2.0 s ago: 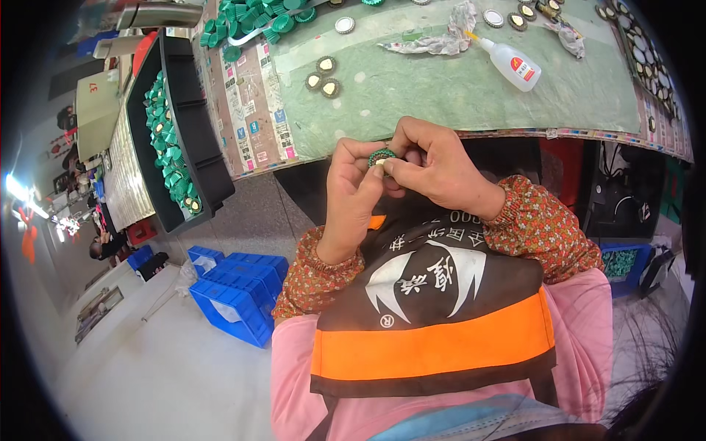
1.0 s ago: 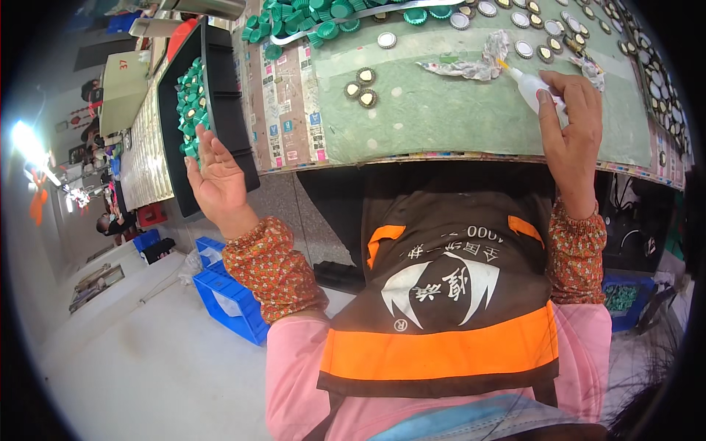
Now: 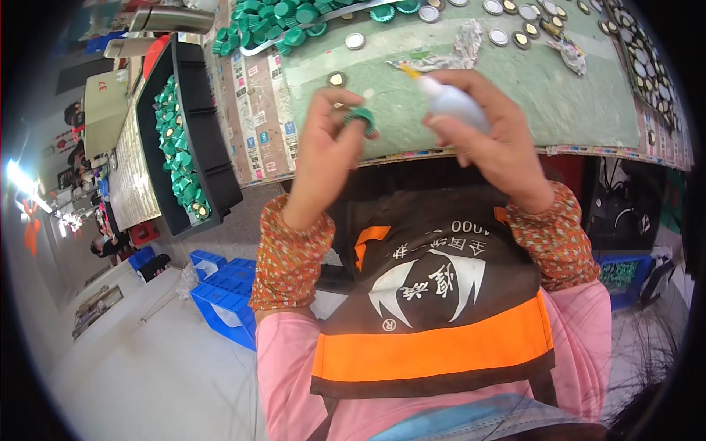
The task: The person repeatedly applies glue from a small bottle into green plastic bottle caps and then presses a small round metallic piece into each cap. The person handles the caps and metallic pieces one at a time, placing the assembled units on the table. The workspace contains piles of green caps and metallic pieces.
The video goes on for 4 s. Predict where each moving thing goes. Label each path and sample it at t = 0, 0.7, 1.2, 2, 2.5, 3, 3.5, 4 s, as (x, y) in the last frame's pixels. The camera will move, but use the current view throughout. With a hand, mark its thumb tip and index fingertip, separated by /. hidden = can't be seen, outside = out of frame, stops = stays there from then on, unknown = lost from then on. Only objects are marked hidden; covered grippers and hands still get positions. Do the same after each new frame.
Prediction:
white glue bottle with yellow nozzle: (452, 106) (433, 124) (452, 177) (442, 188) (460, 156) (503, 101) (506, 92) (512, 89)
green plastic bottle cap: (360, 119) (394, 148) (375, 150) (383, 160) (378, 163) (366, 157) (336, 148) (351, 139)
left hand: (363, 119)/(357, 98) (388, 157)/(394, 130) (361, 158)/(378, 124) (371, 166)/(386, 135) (356, 163)/(388, 152) (360, 166)/(360, 140) (344, 165)/(319, 132) (335, 155)/(348, 116)
right hand: (436, 123)/(431, 88) (419, 139)/(424, 115) (437, 191)/(439, 157) (423, 198)/(427, 171) (442, 165)/(452, 140) (492, 105)/(498, 86) (502, 97)/(508, 75) (552, 62)/(556, 39)

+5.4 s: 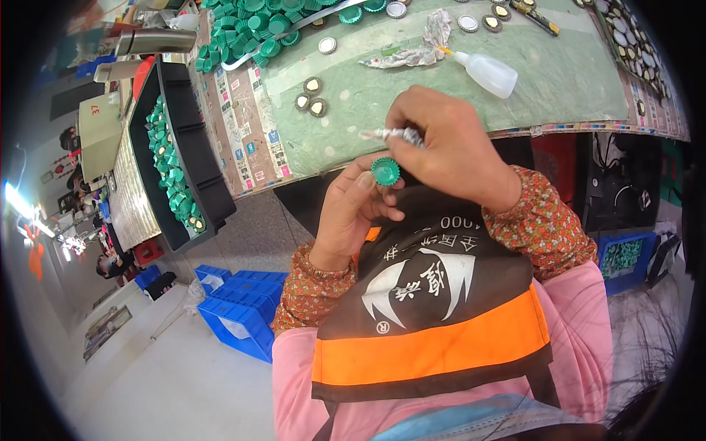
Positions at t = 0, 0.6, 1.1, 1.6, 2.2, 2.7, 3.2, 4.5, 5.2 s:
green plastic bottle cap: (385, 172) (383, 174) (365, 165) (328, 153) (331, 156) (338, 160) (349, 163) (358, 172) (363, 169)
round crimped metal piece: (328, 45) (328, 45) (328, 45) (354, 76) (387, 119) (388, 119) (363, 154) (362, 172) (364, 174)
small crumpled tissue: (399, 136) (404, 128) (555, 45) (561, 53) stops
left hand: (366, 170)/(389, 158) (357, 171)/(391, 161) (339, 166)/(377, 154) (312, 165)/(326, 130) (313, 167)/(333, 135) (324, 170)/(336, 140) (333, 172)/(350, 143) (351, 174)/(365, 148) (362, 174)/(363, 154)
right hand: (398, 135)/(401, 126) (404, 128)/(403, 115) (547, 37)/(548, 23) (337, 45)/(323, 39) (404, 116)/(403, 105) (403, 126)/(400, 107) (384, 162)/(376, 139) (382, 186)/(375, 165) (374, 174)/(380, 171)

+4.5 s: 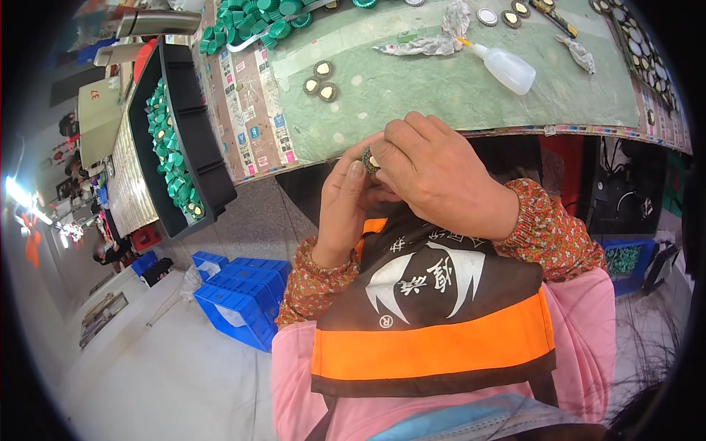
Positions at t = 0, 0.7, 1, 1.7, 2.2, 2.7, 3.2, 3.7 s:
white glue bottle with yellow nozzle: (509, 68) (509, 68) (509, 68) (509, 68) (504, 65) (497, 62) (436, 83) (427, 109)
green plastic bottle cap: hidden hidden hidden hidden hidden (274, 37) (388, 107) (399, 133)
left hand: (360, 162)/(376, 136) (372, 163)/(373, 143) (370, 161)/(374, 146) (369, 159)/(372, 145) (157, 181)/(164, 154) (277, 42)/(271, 33) (384, 123)/(384, 107) (412, 150)/(399, 112)
right hand: (393, 176)/(387, 154) (385, 164)/(390, 161) (384, 157)/(387, 163) (379, 156)/(387, 158) (510, 58)/(512, 36) (504, 74)/(496, 32) (420, 96)/(420, 67) (407, 119)/(417, 104)

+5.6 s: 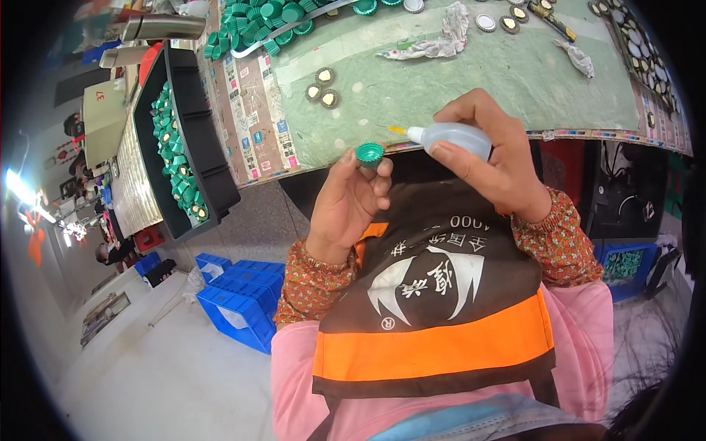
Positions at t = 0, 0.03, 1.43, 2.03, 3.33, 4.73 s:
white glue bottle with yellow nozzle: (455, 140) (456, 138) (503, 69) stops
green plastic bottle cap: (370, 154) (369, 154) (296, 139) (330, 150) (358, 161) (366, 167)
round crimped metal piece: (329, 98) (329, 98) (329, 98) hidden (368, 163) (372, 169)
left hand: (346, 153)/(378, 146) (346, 153)/(377, 147) (282, 154)/(289, 121) (314, 160)/(325, 129) (336, 163)/(368, 144) (358, 167)/(377, 145)
right hand: (438, 150)/(443, 125) (441, 145)/(446, 121) (347, 108)/(348, 90) (420, 109)/(394, 100) (387, 173)/(373, 149) (387, 178)/(381, 163)

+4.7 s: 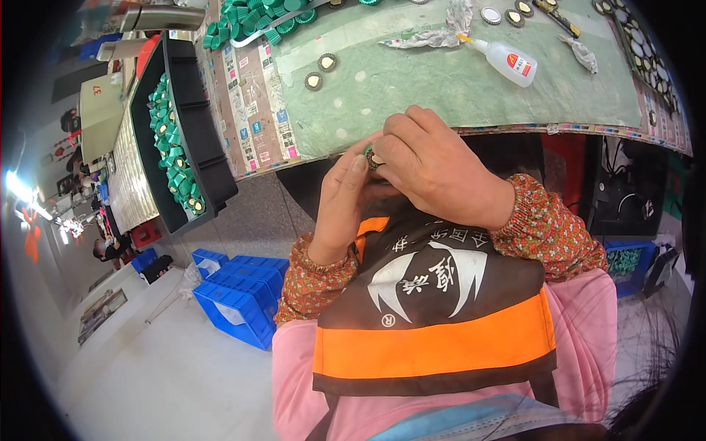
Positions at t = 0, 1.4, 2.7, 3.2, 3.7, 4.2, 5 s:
white glue bottle with yellow nozzle: (510, 62) (510, 62) (495, 69) (431, 95) (441, 108) (448, 161) (445, 159)
green plastic bottle cap: hidden hidden (307, 52) (407, 124) (372, 121) (374, 131) (380, 141)
left hand: (361, 156)/(381, 135) (376, 160)/(379, 149) (324, 58)/(308, 56) (408, 145)/(397, 109) (354, 130)/(378, 102) (361, 144)/(373, 108) (367, 149)/(381, 126)
right hand: (391, 168)/(386, 152) (385, 161)/(394, 166) (479, 79)/(484, 63) (417, 116)/(424, 95) (429, 125)/(432, 87) (433, 171)/(435, 142) (428, 169)/(434, 147)

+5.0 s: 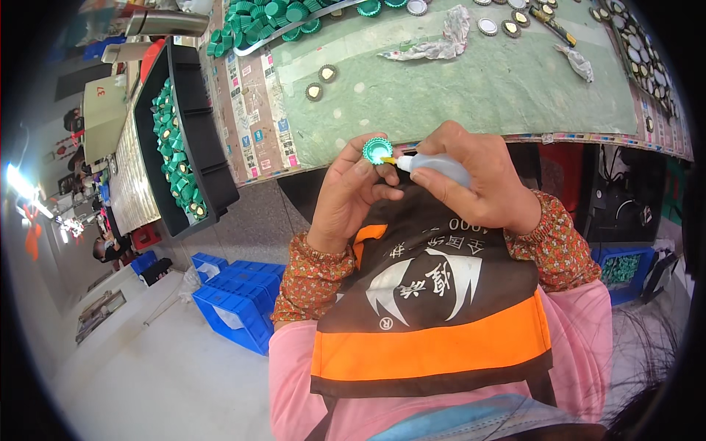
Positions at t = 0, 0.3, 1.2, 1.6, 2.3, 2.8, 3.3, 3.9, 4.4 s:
white glue bottle with yellow nozzle: (439, 170) (469, 120) (504, 62) stops
green plastic bottle cap: (377, 151) (366, 152) (305, 139) (304, 141) (327, 150) (334, 148) (351, 152) (364, 164) (366, 166)
round crimped metal piece: (328, 74) (328, 74) (328, 74) (353, 84) (402, 107) (406, 105) (380, 136) (369, 163) (371, 166)
left hand: (365, 159)/(379, 137) (360, 161)/(364, 138) (309, 153)/(302, 115) (307, 156)/(297, 119) (312, 161)/(319, 129) (320, 159)/(334, 129) (331, 160)/(355, 131) (343, 163)/(373, 145) (352, 164)/(376, 146)
right hand: (422, 180)/(429, 158) (452, 129)/(460, 101) (474, 56)/(483, 34) (333, 76)/(334, 63) (428, 108)/(410, 99) (419, 111)/(420, 92) (397, 149)/(395, 124) (390, 175)/(386, 157) (388, 187)/(383, 161)

